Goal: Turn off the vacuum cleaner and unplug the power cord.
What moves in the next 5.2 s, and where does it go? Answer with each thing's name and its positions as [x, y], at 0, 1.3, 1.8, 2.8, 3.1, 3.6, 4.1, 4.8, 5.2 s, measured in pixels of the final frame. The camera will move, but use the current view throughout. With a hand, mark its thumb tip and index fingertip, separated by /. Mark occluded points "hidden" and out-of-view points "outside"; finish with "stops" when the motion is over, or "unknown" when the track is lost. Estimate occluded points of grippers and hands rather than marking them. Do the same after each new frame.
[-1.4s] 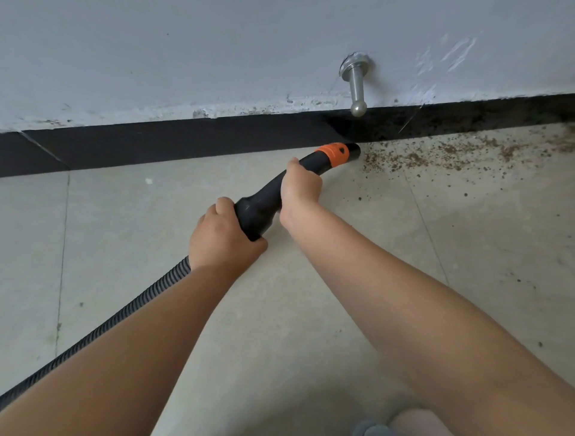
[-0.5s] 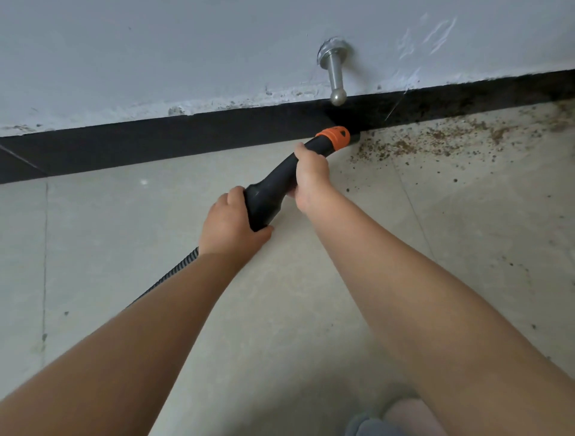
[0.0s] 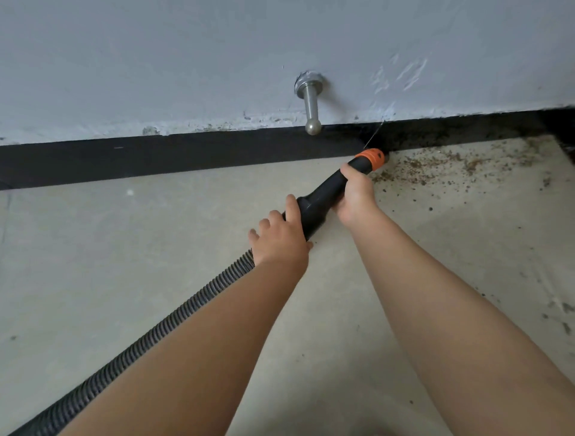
black vacuum hose with orange-collared handle: [320, 202] [276, 200] [186, 221] [328, 208] [328, 199] [312, 205] [361, 201] [201, 263] [226, 258]
left hand: [308, 235]/[286, 189] [264, 235]/[245, 206] [171, 247]/[159, 215] [319, 244]/[303, 219] [324, 232]/[310, 205] [306, 240]/[292, 217] [356, 231]/[343, 209] [188, 300]/[164, 264] [211, 289]/[191, 260]
right hand: [335, 166]/[335, 174] [292, 167]/[296, 174] [210, 186]/[231, 197] [354, 172]/[348, 185] [360, 166]/[353, 182] [333, 164]/[329, 179] [379, 162]/[375, 177] [218, 230]/[230, 231] [246, 223]/[255, 228]

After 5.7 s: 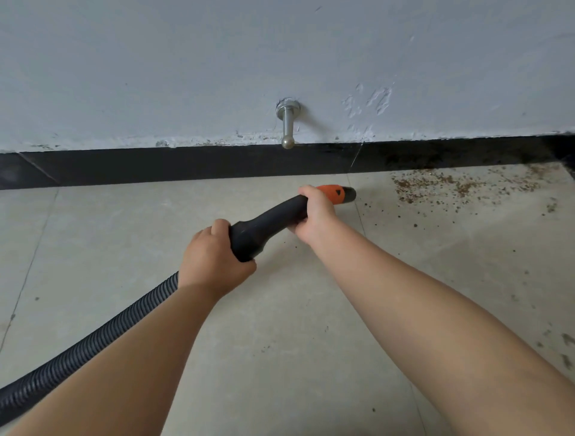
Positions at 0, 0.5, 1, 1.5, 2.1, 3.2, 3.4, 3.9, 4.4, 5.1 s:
black vacuum hose with orange-collared handle: [263, 227] [135, 262] [198, 254] [138, 282] [233, 256] [276, 246] [301, 245] [326, 214] [320, 214] [336, 233]
left hand: [246, 250]/[227, 230] [110, 298]/[88, 270] [170, 284]/[153, 260] [104, 315]/[82, 288] [209, 279]/[196, 253] [257, 271]/[242, 248] [284, 268]/[268, 247] [324, 243]/[298, 220] [305, 245]/[288, 222] [319, 248]/[304, 229]
right hand: [289, 190]/[295, 199] [176, 219]/[191, 230] [234, 215]/[241, 228] [183, 245]/[188, 257] [274, 221]/[272, 235] [315, 212]/[309, 228] [334, 209]/[328, 226] [346, 171]/[341, 187] [350, 182]/[341, 199] [372, 207]/[368, 220]

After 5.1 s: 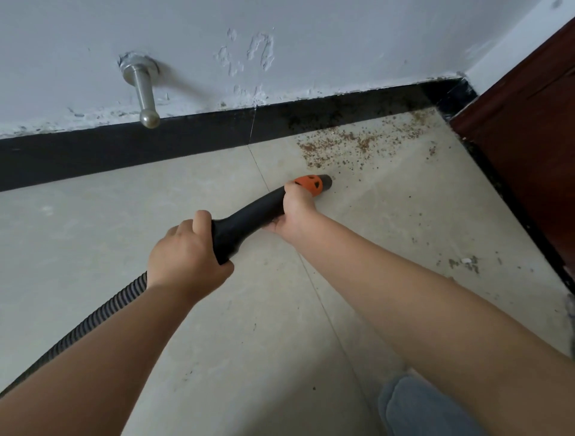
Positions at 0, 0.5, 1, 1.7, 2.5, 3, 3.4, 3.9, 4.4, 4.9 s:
black vacuum hose with orange-collared handle: [244, 222] [261, 204] [250, 184] [266, 185] [339, 165] [372, 152] [394, 145] [421, 131] [424, 130] [441, 144]
left hand: [226, 246]/[203, 228] [250, 233]/[226, 216] [249, 217]/[226, 196] [269, 213]/[246, 197] [339, 189]/[319, 175] [376, 174]/[360, 159] [400, 163]/[387, 148] [426, 150]/[414, 136] [431, 150]/[419, 136] [451, 162]/[437, 148]
right hand: [278, 184]/[279, 197] [289, 153]/[286, 171] [280, 138]/[278, 158] [289, 137]/[286, 161] [352, 120]/[348, 139] [382, 117]/[376, 132] [406, 112]/[399, 127] [435, 104]/[427, 117] [439, 105]/[433, 118] [453, 120]/[447, 134]

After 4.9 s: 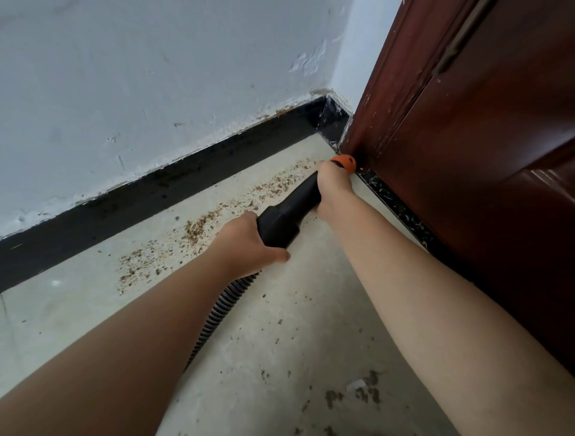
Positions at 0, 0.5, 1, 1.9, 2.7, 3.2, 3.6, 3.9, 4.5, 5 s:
black vacuum hose with orange-collared handle: [291, 210] [280, 226] [271, 207] [276, 199] [93, 286] outside outside outside outside [104, 284]
left hand: [288, 250]/[269, 229] [271, 272]/[253, 246] [262, 248]/[237, 227] [267, 240]/[243, 217] [79, 352]/[47, 331] outside outside outside outside [76, 326]/[40, 309]
right hand: [310, 166]/[319, 178] [302, 186]/[307, 193] [287, 160]/[289, 173] [289, 152]/[290, 161] [120, 214]/[150, 223] outside outside outside outside/[9, 323] [113, 232]/[143, 238]

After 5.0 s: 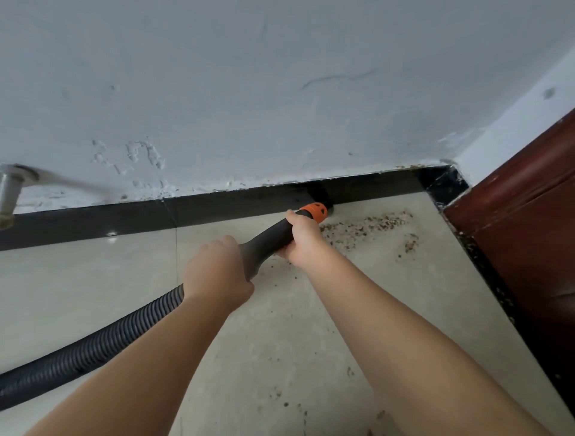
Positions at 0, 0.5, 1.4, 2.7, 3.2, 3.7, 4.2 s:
black vacuum hose with orange-collared handle: [263, 246] [318, 235] [165, 258] [175, 268] [253, 248] [344, 242] [374, 240]
left hand: [247, 267]/[231, 246] [299, 257]/[289, 231] [142, 291]/[126, 266] [150, 302]/[134, 277] [234, 276]/[219, 254] [332, 264]/[313, 246] [365, 260]/[346, 242]
right hand: [280, 212]/[286, 224] [330, 203]/[331, 213] [190, 226]/[204, 237] [197, 238]/[210, 244] [275, 224]/[280, 234] [360, 214]/[359, 226] [389, 211]/[387, 224]

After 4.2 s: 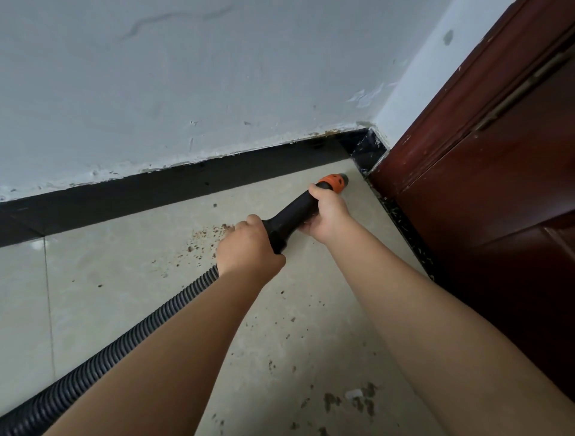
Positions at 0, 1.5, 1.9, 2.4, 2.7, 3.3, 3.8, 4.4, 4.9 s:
black vacuum hose with orange-collared handle: [288, 219] outside [53, 288] [164, 257] [229, 243] [273, 235] [233, 243] [170, 271] [261, 257]
left hand: [277, 244]/[255, 226] outside [10, 340]/outside [134, 296]/[118, 268] [208, 274]/[189, 250] [261, 264]/[240, 245] [221, 274]/[199, 252] [143, 312]/[140, 281] [242, 285]/[225, 260]
right hand: [301, 186]/[305, 199] outside [85, 253]/[119, 260] [191, 225]/[209, 236] [255, 212]/[261, 224] [295, 201]/[298, 212] [260, 208]/[264, 218] [205, 241]/[219, 251] [289, 226]/[290, 239]

